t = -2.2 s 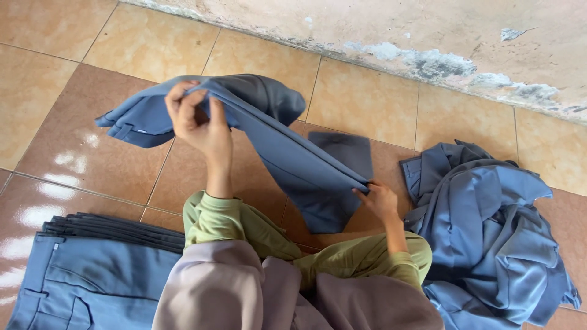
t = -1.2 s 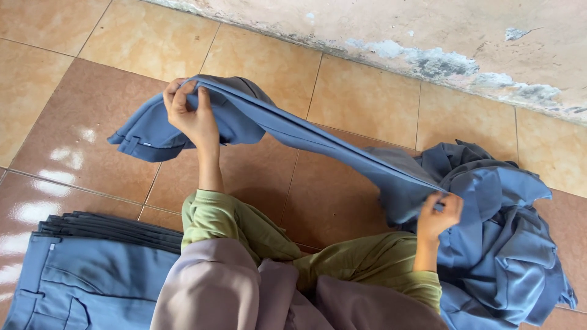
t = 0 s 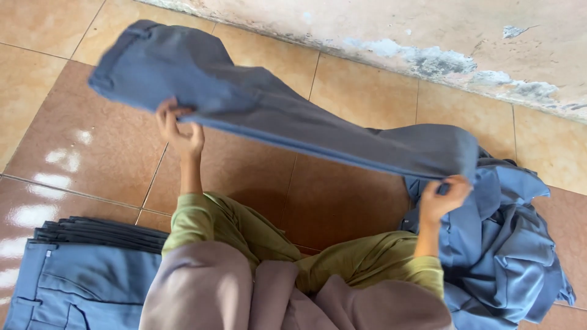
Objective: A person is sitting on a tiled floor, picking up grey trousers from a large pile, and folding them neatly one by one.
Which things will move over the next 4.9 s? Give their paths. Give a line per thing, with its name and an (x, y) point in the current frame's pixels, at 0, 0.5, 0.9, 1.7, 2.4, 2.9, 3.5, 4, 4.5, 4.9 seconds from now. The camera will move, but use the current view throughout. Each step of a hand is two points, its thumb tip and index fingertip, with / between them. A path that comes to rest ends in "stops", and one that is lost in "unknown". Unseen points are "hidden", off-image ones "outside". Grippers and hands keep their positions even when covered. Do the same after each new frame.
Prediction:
grey-blue trousers: (275, 112) (283, 150) (284, 146) (248, 146) (235, 142) (242, 148) (246, 148) (246, 147) (249, 150) (250, 150)
left hand: (195, 120)/(191, 114) (269, 183)/(263, 153) (279, 184)/(284, 168) (239, 181)/(231, 151) (262, 190)/(261, 172) (253, 192)/(257, 175) (241, 187)/(246, 177) (211, 165)/(232, 159) (352, 188)/(356, 169) (305, 194)/(306, 182)
right hand: (441, 181)/(445, 183) (373, 212)/(375, 211) (369, 211)/(374, 206) (353, 199)/(368, 192) (265, 193)/(263, 178) (342, 195)/(352, 192) (352, 200)/(369, 188) (349, 199)/(362, 189) (378, 187)/(368, 186) (374, 194)/(376, 197)

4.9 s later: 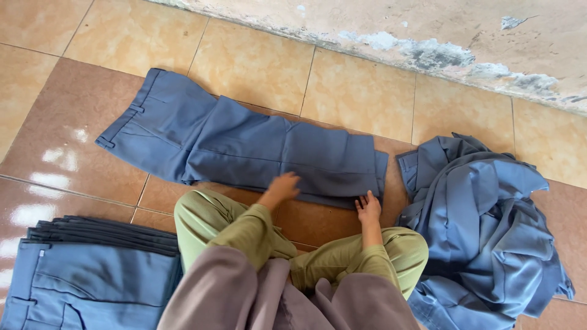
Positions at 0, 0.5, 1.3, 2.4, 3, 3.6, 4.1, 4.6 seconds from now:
grey-blue trousers: (243, 147) (242, 144) (241, 143) (263, 152) (244, 148) (237, 149) (221, 141) (220, 141)
left hand: (299, 190)/(300, 178) (254, 188)/(254, 176) (258, 191)/(256, 185) (297, 197)/(296, 195) (316, 188)/(311, 190) (309, 177)/(304, 170) (240, 156)/(238, 148) (243, 173)/(232, 155)
right hand: (369, 190)/(371, 192) (378, 200)/(388, 208) (378, 200)/(384, 206) (436, 184)/(433, 184) (337, 189)/(344, 177) (311, 199)/(320, 185) (326, 190)/(333, 183) (314, 193)/(322, 188)

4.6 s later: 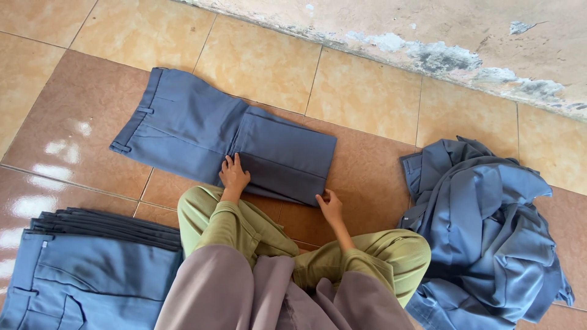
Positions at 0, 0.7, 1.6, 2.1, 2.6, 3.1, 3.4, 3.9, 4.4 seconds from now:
grey-blue trousers: (225, 139) (264, 149) (304, 162) (297, 157) (293, 157) (279, 154) (277, 154) (281, 151) (304, 159)
left hand: (246, 172)/(236, 153) (263, 175)/(259, 157) (263, 177)/(261, 164) (304, 183)/(301, 178) (310, 177)/(308, 168) (233, 150)/(231, 145) (252, 168)/(234, 153) (295, 217)/(291, 180) (276, 192)/(297, 185)
right hand: (317, 194)/(325, 190) (370, 186)/(371, 184) (355, 196)/(359, 183) (328, 194)/(338, 183) (334, 192)/(347, 181) (331, 193)/(344, 181) (326, 209)/(317, 186) (319, 200)/(318, 189) (307, 216)/(308, 208)

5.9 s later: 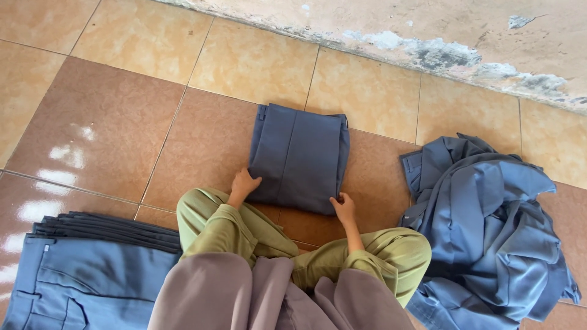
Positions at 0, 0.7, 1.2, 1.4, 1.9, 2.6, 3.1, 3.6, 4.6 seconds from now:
grey-blue trousers: (299, 159) (319, 164) (319, 164) (318, 163) (317, 164) (318, 164) (318, 165) (318, 166) (346, 144)
left hand: (262, 178)/(246, 170) (276, 182)/(272, 166) (281, 188)/(272, 180) (279, 184)/(278, 177) (287, 189)/(279, 187) (284, 189)/(275, 188) (276, 184)/(269, 183) (275, 184)/(266, 176) (343, 202)/(341, 183)
right hand: (329, 197)/(336, 194) (356, 191)/(364, 189) (340, 196)/(354, 194) (340, 195)/(351, 189) (335, 197)/(344, 200) (341, 193)/(347, 195) (352, 199)/(355, 203) (345, 199)/(356, 198) (282, 172)/(286, 152)

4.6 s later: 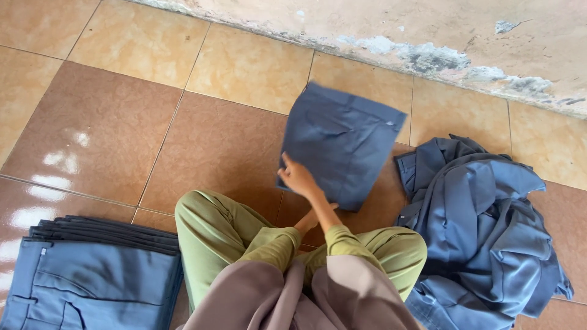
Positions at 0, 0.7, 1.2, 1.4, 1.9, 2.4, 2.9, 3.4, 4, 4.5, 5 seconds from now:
grey-blue trousers: (341, 145) (325, 157) (313, 165) (310, 168) (308, 170) (309, 171) stops
left hand: (340, 203)/(337, 184) (282, 181)/(272, 173) (273, 191)/(268, 186) (273, 192)/(264, 187) (260, 174)/(258, 173) (261, 173)/(258, 173) (267, 174)/(261, 176) (279, 190)/(271, 188) (276, 195)/(269, 193) (272, 178)/(266, 175) (271, 160)/(264, 156)
right hand: (279, 173)/(282, 154) (352, 197)/(364, 191) (339, 205)/(345, 198) (337, 206)/(342, 205) (352, 190)/(351, 192) (355, 195)/(355, 199) (349, 193)/(353, 194) (336, 195)/(342, 198) (334, 199)/(348, 202) (339, 193)/(345, 197) (352, 182)/(358, 178)

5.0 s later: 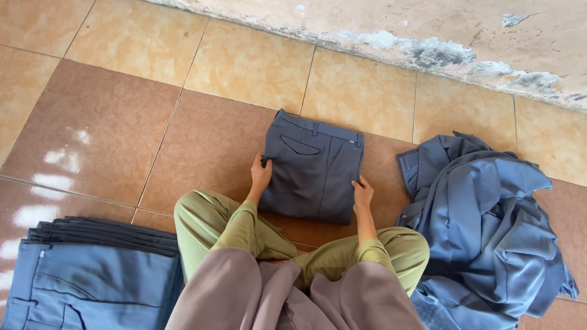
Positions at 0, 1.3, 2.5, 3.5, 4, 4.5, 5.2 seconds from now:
grey-blue trousers: (312, 169) (306, 177) (288, 168) (97, 267) (23, 327) (87, 302) (92, 306)
left hand: (269, 158)/(263, 154) (278, 164)/(273, 168) (225, 165)/(232, 158) outside/(45, 315) outside outside outside
right hand: (351, 180)/(358, 175) (332, 180)/(335, 183) (349, 173)/(350, 161) (159, 202)/(147, 192) (50, 273)/(69, 261) (143, 246)/(144, 241) (120, 254)/(130, 234)

